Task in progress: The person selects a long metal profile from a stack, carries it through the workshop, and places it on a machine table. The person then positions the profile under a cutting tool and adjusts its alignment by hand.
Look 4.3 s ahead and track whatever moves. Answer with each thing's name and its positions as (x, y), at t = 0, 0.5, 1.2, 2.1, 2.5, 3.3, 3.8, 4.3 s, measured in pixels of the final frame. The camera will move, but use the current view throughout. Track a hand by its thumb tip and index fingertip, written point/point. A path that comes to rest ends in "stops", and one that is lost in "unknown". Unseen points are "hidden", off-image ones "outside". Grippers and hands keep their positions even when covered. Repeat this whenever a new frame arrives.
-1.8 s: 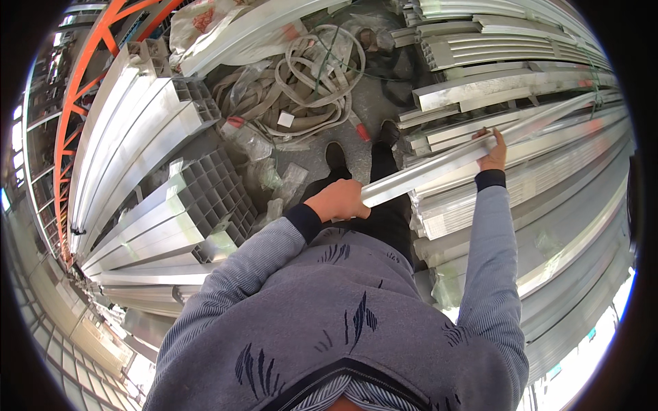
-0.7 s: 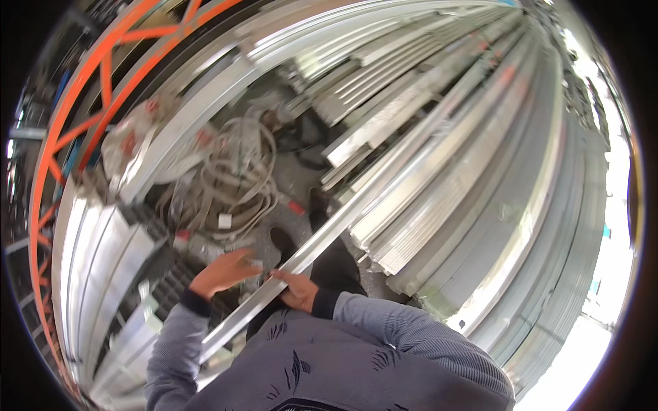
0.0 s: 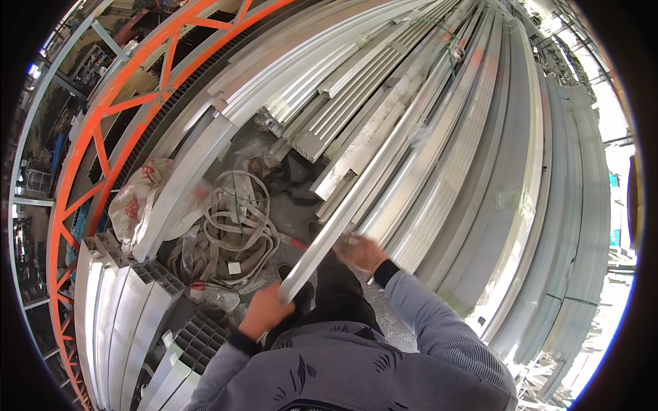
long silver metal profile: (355, 200) (347, 212) (358, 191) (351, 211) (344, 227) (343, 228) (331, 234) (334, 231)
beige lifting strap with blue ends: hidden hidden hidden hidden hidden (439, 110) (439, 110) (402, 175)
left hand: (293, 305)/(281, 293) (222, 399)/(212, 385) (362, 221)/(343, 208) (263, 352)/(248, 332) (239, 384)/(227, 365) (289, 328)/(281, 316) (247, 381)/(240, 359) (239, 381)/(232, 360)
right hand: (351, 240)/(341, 238) (375, 157)/(370, 162) (269, 291)/(262, 289) (385, 149)/(371, 150) (376, 178)/(358, 187) (316, 260)/(304, 256) (402, 161)/(417, 142) (389, 189)/(390, 190)

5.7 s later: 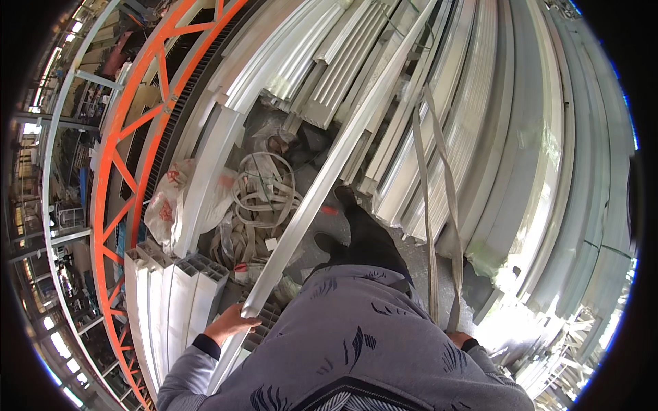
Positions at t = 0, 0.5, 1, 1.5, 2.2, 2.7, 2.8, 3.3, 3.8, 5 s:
long silver metal profile: (327, 180) (331, 191) (347, 185) (348, 182) (331, 175) (328, 188) (332, 185) (348, 183) (353, 189) (310, 193)
beige lifting strap with blue ends: (442, 206) (432, 206) (425, 159) (419, 171) (520, 294) (484, 256) (469, 249) (445, 166) (447, 180) (447, 275)
left hand: (259, 321)/(256, 317) (268, 322)/(264, 318) (275, 332)/(269, 327) (280, 328)/(275, 325) (276, 296)/(273, 297) (279, 297)/(274, 295) (277, 302)/(273, 301) (279, 319)/(273, 317) (288, 323)/(282, 321) (273, 286)/(267, 285)
right hand: (442, 338)/(441, 336) (456, 264)/(464, 255) (416, 178)/(436, 160) (414, 155)/(412, 158) (519, 338)/(516, 326) (464, 301)/(467, 294) (459, 276)/(469, 269) (437, 164)/(448, 152) (436, 142)/(437, 147) (466, 333)/(477, 329)

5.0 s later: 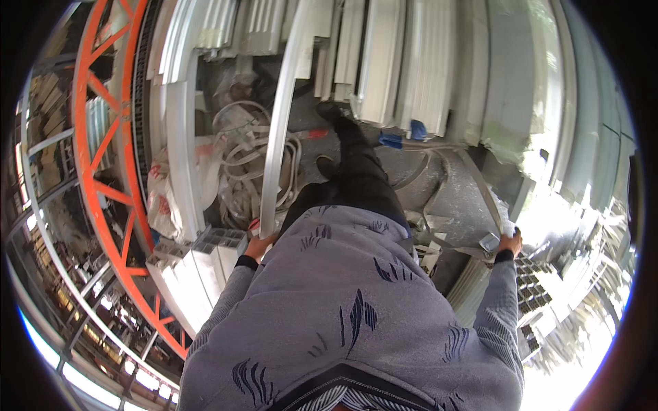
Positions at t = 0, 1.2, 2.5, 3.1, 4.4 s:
long silver metal profile: (280, 123) (330, 86) (302, 285) (326, 219) (209, 206)
beige lifting strap with blue ends: (468, 170) (426, 151) stops
left hand: (275, 235)/(272, 235) (313, 253)/(308, 253) (320, 196)/(316, 194) (327, 282)/(314, 275) (250, 333)/(242, 327)
right hand: (504, 235)/(515, 229) (340, 38)/(348, 34) (305, 158)/(302, 167) (331, 64)/(334, 71) (177, 175)/(175, 183)

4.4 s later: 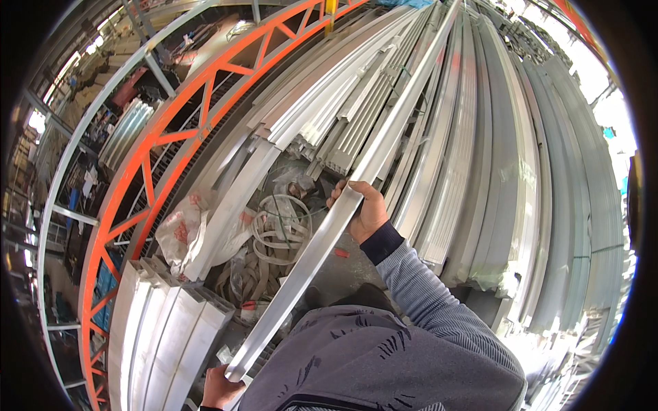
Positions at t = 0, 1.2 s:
long silver metal profile: (337, 221) (482, 245)
left hand: (248, 379)/(236, 371) (314, 410)/(305, 410)
right hand: (352, 183)/(341, 188) (453, 317)/(448, 314)

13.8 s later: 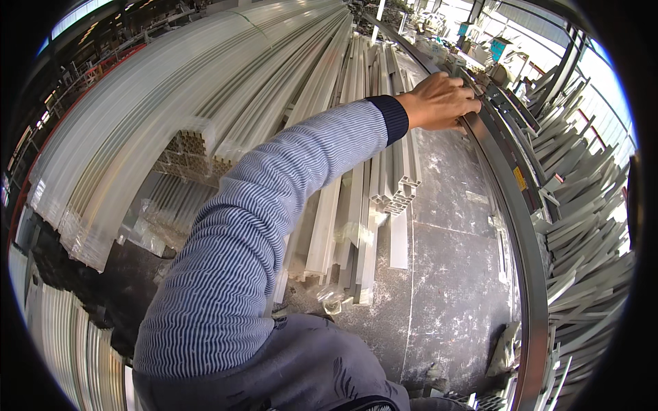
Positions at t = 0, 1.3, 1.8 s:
long silver metal profile: (511, 195) (558, 219) (562, 206)
left hand: (459, 124)/(471, 107) (534, 173)/(540, 165) (544, 172)/(549, 165)

